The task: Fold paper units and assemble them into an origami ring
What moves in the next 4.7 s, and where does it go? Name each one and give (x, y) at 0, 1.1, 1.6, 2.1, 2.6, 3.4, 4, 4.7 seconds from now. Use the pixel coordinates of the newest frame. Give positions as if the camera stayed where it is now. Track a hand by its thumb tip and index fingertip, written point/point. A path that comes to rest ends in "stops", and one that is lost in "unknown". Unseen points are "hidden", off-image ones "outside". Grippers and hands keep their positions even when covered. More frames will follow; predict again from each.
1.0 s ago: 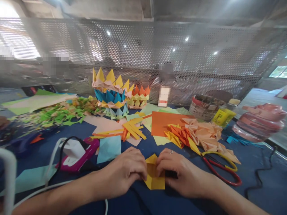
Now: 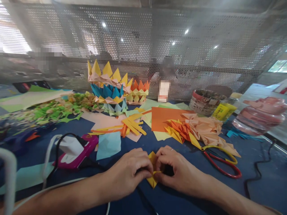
yellow origami paper: (152, 170) (150, 166) (152, 168) (152, 168) (152, 169) (151, 160) (152, 165) (152, 161)
left hand: (151, 170)/(151, 176) (152, 177)/(151, 184) (152, 178)/(148, 186) (148, 185)/(155, 190) (147, 188)/(151, 189) (146, 161)/(152, 157) (142, 161)/(151, 163) (145, 165)/(150, 170)
right hand: (156, 174)/(159, 175) (157, 175)/(164, 172) (164, 171)/(162, 163) (154, 179)/(159, 164) (159, 174)/(159, 163) (161, 155)/(159, 153) (161, 160)/(160, 169) (162, 166)/(156, 171)

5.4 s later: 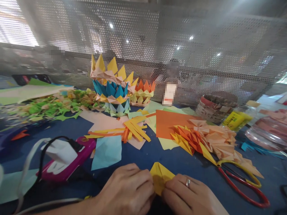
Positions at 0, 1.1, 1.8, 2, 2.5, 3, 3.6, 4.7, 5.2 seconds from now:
yellow origami paper: (160, 177) (158, 174) (158, 175) (159, 175) (162, 176) (163, 177) (163, 178) (169, 195) (168, 196)
right hand: (169, 187)/(165, 200) (166, 178)/(169, 189) (168, 179)/(170, 189) (169, 179)/(175, 190) (172, 181)/(172, 173) (178, 180)/(172, 170) (170, 166)/(164, 163) (172, 180)/(166, 178) (163, 181)/(162, 185)

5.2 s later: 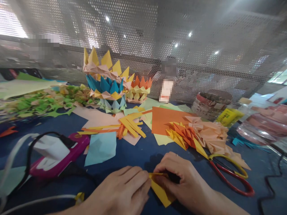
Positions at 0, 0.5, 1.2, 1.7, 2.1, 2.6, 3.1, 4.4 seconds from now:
left hand: (146, 190)/(150, 190) (143, 186)/(145, 189) (147, 188)/(151, 182) (148, 192)/(151, 185) (149, 191)/(153, 176) (147, 194)/(152, 178) (148, 192)/(152, 179) (159, 187)/(161, 197)
right hand: (157, 175)/(156, 178) (162, 176)/(151, 180) (163, 176)/(152, 185) (164, 181)/(159, 192) (172, 183)/(159, 189) (177, 184)/(165, 185) (178, 190)/(176, 195) (178, 191)/(180, 198)

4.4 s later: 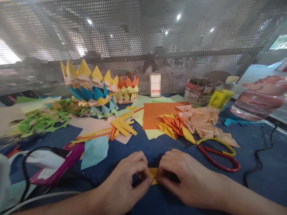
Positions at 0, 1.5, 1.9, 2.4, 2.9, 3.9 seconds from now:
yellow origami paper: (153, 176) (153, 175) (151, 177) (149, 174) (150, 175) (147, 176)
left hand: (147, 176)/(147, 185) (149, 174)/(145, 185) (146, 174)/(150, 176) (150, 199)/(156, 188) unknown
right hand: (164, 177)/(166, 183) (158, 179)/(161, 175) (159, 177)/(161, 175) (160, 177)/(161, 174) (160, 173)/(157, 171) (160, 170)/(153, 171)

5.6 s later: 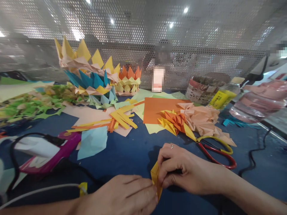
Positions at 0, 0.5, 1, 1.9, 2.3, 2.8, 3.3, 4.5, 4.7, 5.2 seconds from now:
right hand: (161, 184)/(163, 187) (163, 182)/(165, 186) (164, 179)/(165, 186) (165, 178)/(164, 183) (164, 178)/(165, 184) (163, 178)/(165, 183) (163, 179)/(166, 184) (165, 169)/(162, 172) (165, 170)/(161, 172) (163, 187)/(163, 182)

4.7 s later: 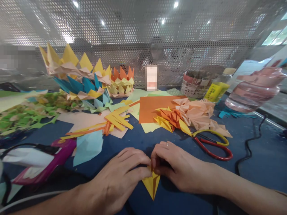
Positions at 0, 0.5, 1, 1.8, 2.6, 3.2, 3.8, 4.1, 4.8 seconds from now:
yellow origami paper: (152, 181) (152, 181) (152, 180) (146, 167) (149, 167) (149, 167) (145, 168) (144, 167) (146, 170)
left hand: (140, 172)/(154, 179) (138, 177)/(156, 179) (142, 178)/(150, 190) (141, 170)/(149, 176) (144, 167)/(147, 176) (145, 164)/(144, 174) (145, 165)/(144, 169) (140, 166)/(145, 160) (134, 171)/(152, 166)
right hand: (161, 167)/(157, 170) (159, 184)/(158, 180) (159, 170)/(160, 176) (153, 175)/(156, 177) (156, 171)/(158, 177) (155, 168)/(158, 173) stops

